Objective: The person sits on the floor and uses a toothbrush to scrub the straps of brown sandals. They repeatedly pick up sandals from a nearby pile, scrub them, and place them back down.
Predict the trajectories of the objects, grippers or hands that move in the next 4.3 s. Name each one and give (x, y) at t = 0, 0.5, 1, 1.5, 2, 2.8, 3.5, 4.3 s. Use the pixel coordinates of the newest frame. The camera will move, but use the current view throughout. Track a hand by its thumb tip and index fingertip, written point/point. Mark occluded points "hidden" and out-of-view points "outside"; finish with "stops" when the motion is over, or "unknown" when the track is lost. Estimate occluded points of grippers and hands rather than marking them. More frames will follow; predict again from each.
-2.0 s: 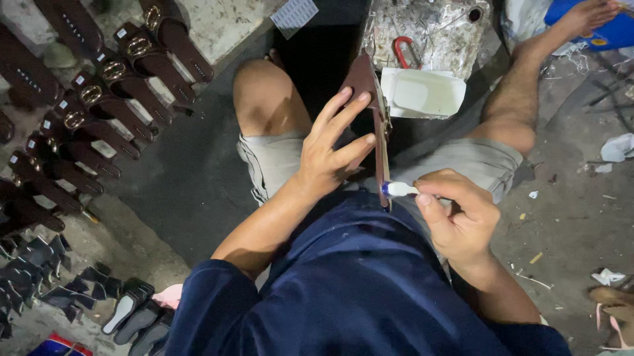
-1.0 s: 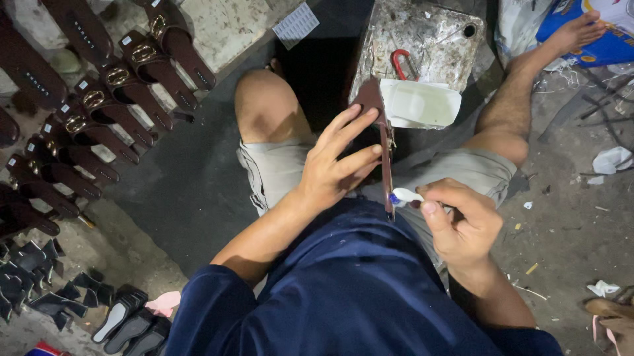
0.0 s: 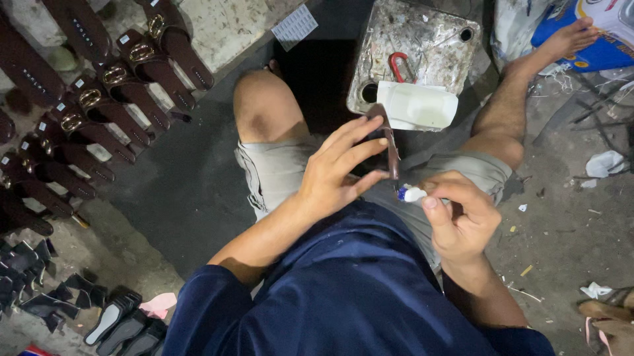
brown sandal with tan underside: (388, 148) (400, 167) (399, 174) (392, 166) (391, 170) (351, 132) (360, 128) (383, 141)
white and blue toothbrush: (421, 197) (460, 121) (448, 134) (420, 169) (422, 177) (411, 173) (436, 144) (412, 177)
left hand: (384, 178)/(382, 140) (375, 201)/(399, 155) (371, 197)/(399, 149) (363, 182)/(392, 132) (365, 182)/(393, 136) (316, 112)/(359, 105) (330, 127)/(356, 105) (358, 149)/(374, 124)
right hand: (427, 196)/(431, 190) (462, 134)/(470, 123) (452, 143)/(460, 135) (423, 169)/(430, 163) (429, 172)/(436, 168) (419, 177)/(419, 170) (447, 150)/(445, 142) (422, 176)/(424, 169)

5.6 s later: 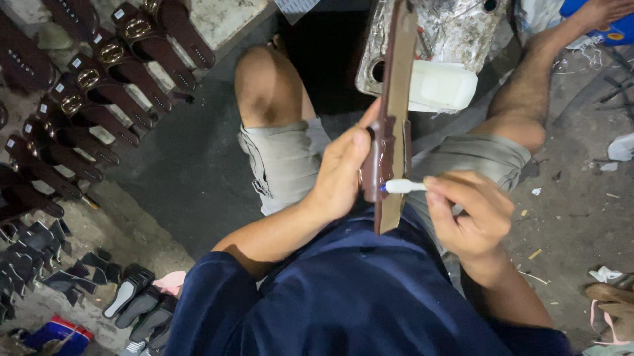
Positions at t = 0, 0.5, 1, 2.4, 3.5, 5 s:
brown sandal with tan underside: (392, 124) (410, 147) (425, 166) (420, 144) (469, 128) outside
white and blue toothbrush: (421, 187) (436, 172) (446, 187) (493, 145) (488, 5) (513, 90)
left hand: (360, 132)/(382, 106) (378, 166)/(402, 125) (390, 189)/(415, 149) (367, 156)/(413, 121) (405, 143)/(450, 37) outside
right hand: (431, 185)/(435, 179) (448, 173)/(451, 167) (459, 182)/(461, 176) (494, 160)/(490, 154) (485, 64)/(452, 41) (479, 92)/(481, 100)

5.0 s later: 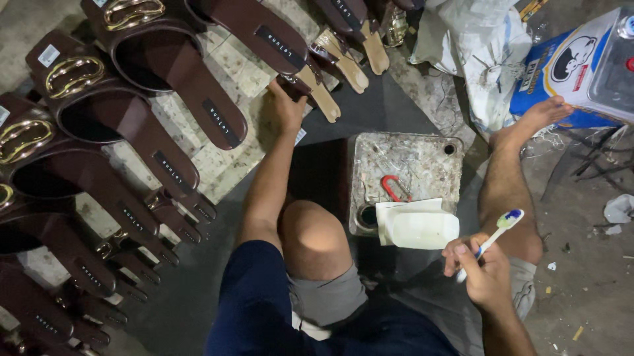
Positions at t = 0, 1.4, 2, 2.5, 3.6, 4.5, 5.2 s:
brown sandal with tan underside: (311, 87) (298, 64) stops
white and blue toothbrush: (490, 242) (504, 270) (588, 259) (522, 232) (578, 289) outside (549, 313)
brown sandal with gold buckle: (190, 201) (190, 201) (190, 201) (190, 201) (190, 201) (190, 201) (220, 273)
left hand: (307, 97)/(279, 79) (241, 209)/(216, 199) (309, 209)/(299, 188) (293, 239)/(279, 228) (249, 297)/(239, 285) (196, 225)/(199, 220) (227, 339)/(231, 329)
right hand: (460, 244)/(464, 252) (493, 270)/(498, 272) (589, 274)/(598, 263) (530, 243)/(536, 240) (572, 285)/(575, 285) (613, 300)/(622, 281) (481, 305)/(486, 303)

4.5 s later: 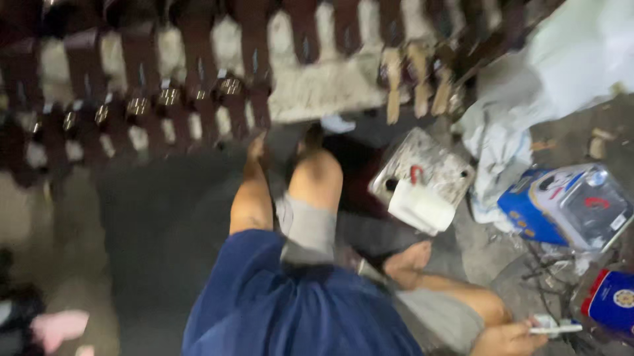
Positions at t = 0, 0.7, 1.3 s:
white and blue toothbrush: (550, 327) (498, 294) (460, 311)
brown sandal with gold buckle: (258, 101) (293, 143) (424, 242)
left hand: (265, 125)/(267, 125) (266, 190)/(270, 188) (393, 258)/(405, 262)
right hand: (532, 321)/(541, 314) (454, 274)/(456, 278) (400, 308)/(424, 307)

